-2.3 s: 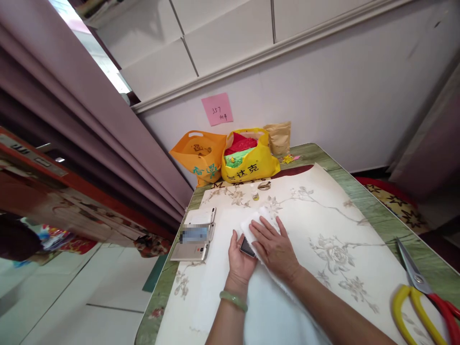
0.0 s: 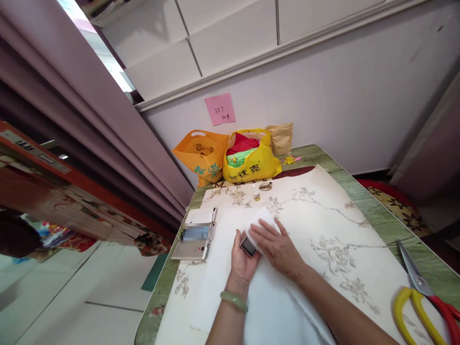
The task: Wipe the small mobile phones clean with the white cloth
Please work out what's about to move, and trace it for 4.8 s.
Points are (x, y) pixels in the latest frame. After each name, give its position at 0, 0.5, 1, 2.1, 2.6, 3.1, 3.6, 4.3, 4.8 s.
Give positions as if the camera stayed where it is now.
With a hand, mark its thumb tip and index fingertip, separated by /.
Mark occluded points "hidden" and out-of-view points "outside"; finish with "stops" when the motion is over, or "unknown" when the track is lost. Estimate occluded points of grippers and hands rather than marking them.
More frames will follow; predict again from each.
small silver keypad phone: (249, 245) (255, 250) (257, 244) (250, 235) (250, 235) (250, 235) (251, 235) (248, 232) (245, 233)
left hand: (241, 231)/(251, 228) (253, 238)/(253, 230) (254, 241)/(258, 229) (248, 231)/(251, 227) unknown
right hand: (260, 245)/(248, 234) (264, 244)/(251, 236) (272, 228)/(266, 216) (265, 235)/(261, 229) (266, 233)/(262, 228) (277, 222)/(271, 218) (277, 220)/(273, 219) (270, 230)/(267, 227) (264, 239)/(261, 221)

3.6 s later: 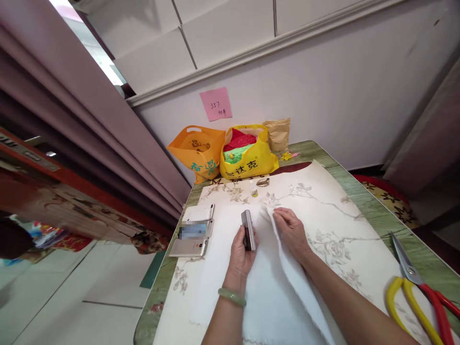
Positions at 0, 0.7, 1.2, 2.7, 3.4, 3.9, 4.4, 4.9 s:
small silver keypad phone: (248, 231) (246, 228) (243, 229) (252, 229) (252, 230) (254, 230) (254, 231) (265, 236)
left hand: (246, 226)/(251, 226) (243, 227)/(240, 221) (243, 228)/(243, 218) (247, 227)/(251, 220) (241, 225)/(252, 219) (241, 224)/(252, 219) (245, 227)/(251, 221) (260, 231)/(263, 226)
right hand: (274, 216)/(270, 214) (268, 225)/(264, 223) (261, 235)/(258, 217) (266, 227)/(261, 221) (265, 228)/(259, 220) (265, 226)/(260, 218) (268, 225)/(262, 215) (273, 215)/(270, 210)

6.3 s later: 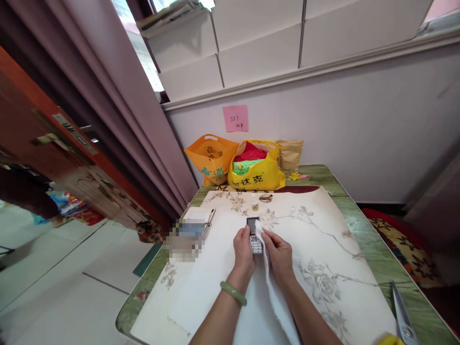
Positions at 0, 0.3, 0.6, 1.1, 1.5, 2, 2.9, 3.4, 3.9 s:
small silver keypad phone: (254, 236) (259, 249) (252, 264) (258, 252) (253, 243) (248, 242) (259, 262) (257, 239) (260, 238)
white cloth: (250, 286) (256, 290) (248, 289) (253, 288) (254, 294) (255, 295) (255, 300) (256, 291) hidden
left hand: (250, 225)/(252, 232) (258, 237)/(259, 244) (260, 248)/(256, 255) (258, 233)/(257, 240) (251, 235)/(250, 240) (246, 233)/(250, 236) (264, 244)/(265, 246) (253, 228)/(255, 234) (260, 235)/(258, 237)
right hand: (264, 235)/(263, 230) (271, 231)/(269, 229) (263, 236)/(260, 234) (268, 232)/(266, 228) (273, 230)/(270, 228) (258, 246)/(257, 242) (269, 231)/(263, 230) (265, 233)/(265, 244) unknown

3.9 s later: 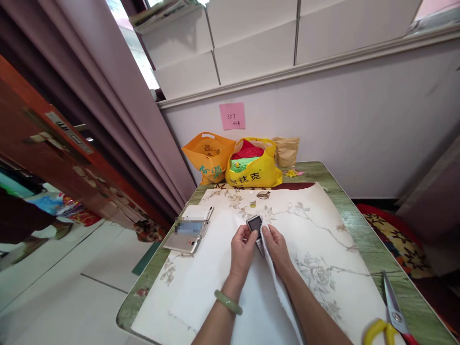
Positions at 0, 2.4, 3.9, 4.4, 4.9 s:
small silver keypad phone: (257, 233) (259, 236) (248, 242) hidden hidden
left hand: (257, 230)/(255, 233) (261, 224)/(259, 236) (249, 239)/(253, 237) (239, 237)/(247, 233) (230, 236)/(237, 235)

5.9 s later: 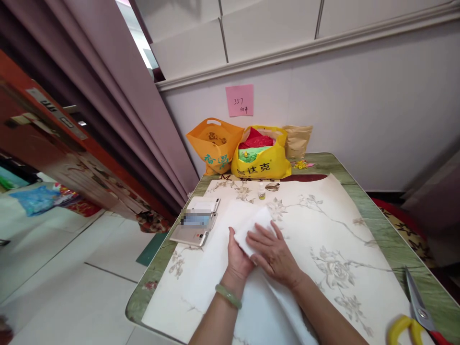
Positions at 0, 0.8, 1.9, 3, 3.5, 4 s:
white cloth: (255, 286) (260, 275) (256, 289) stops
left hand: (235, 227)/(251, 223) (236, 226)/(256, 222) (239, 228)/(256, 230) (236, 229)/(255, 234) (242, 229)/(253, 225) (247, 233)/(254, 229)
right hand: (254, 254)/(246, 239) (299, 219)/(296, 217) (246, 266)/(243, 235) (258, 257)/(248, 247) (252, 250)/(247, 230) (249, 256)/(241, 237)

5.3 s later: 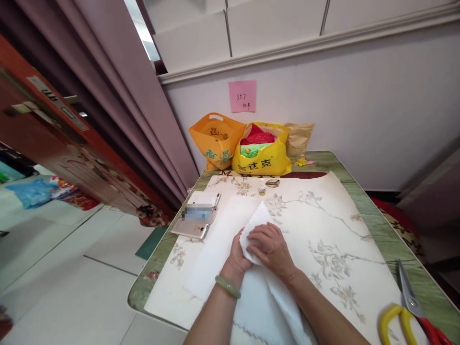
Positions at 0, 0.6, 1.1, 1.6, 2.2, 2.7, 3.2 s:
small silver keypad phone: hidden (258, 230) (258, 231) (267, 239) (273, 247) (266, 206) (238, 235)
white cloth: (254, 276) (259, 275) (259, 276) (260, 278) (260, 277) (262, 261) (260, 266)
left hand: (251, 228)/(257, 227) (254, 225)/(264, 219) (259, 227)/(260, 221) (267, 239)/(275, 229) (279, 230)/(273, 240) (265, 204)/(263, 216) (235, 229)/(236, 233)
right hand: (251, 244)/(249, 238) (290, 215)/(287, 216) (261, 232)/(259, 226) (282, 218)/(274, 218) (281, 216)/(278, 223) (275, 220)/(269, 229) (324, 213)/(299, 215)

